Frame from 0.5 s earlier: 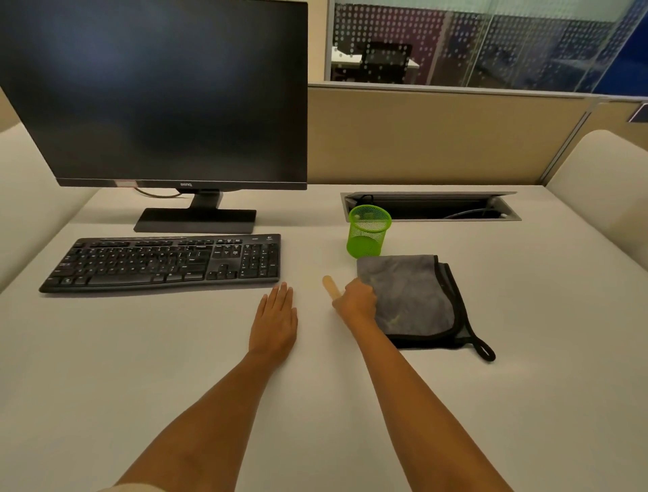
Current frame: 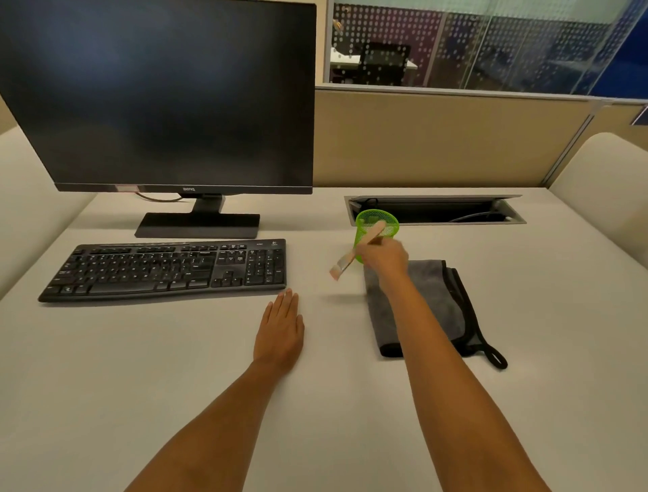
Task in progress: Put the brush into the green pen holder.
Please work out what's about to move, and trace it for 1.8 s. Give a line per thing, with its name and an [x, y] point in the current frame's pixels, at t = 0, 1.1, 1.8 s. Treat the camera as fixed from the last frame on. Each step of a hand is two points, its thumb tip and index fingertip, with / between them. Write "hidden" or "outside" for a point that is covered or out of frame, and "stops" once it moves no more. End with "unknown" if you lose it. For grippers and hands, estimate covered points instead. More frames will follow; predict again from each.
small wooden-handled brush: [357, 250] [388, 226] [390, 228]
right hand: [356, 247]/[362, 246] [396, 210]/[399, 215] [399, 223]/[408, 223]

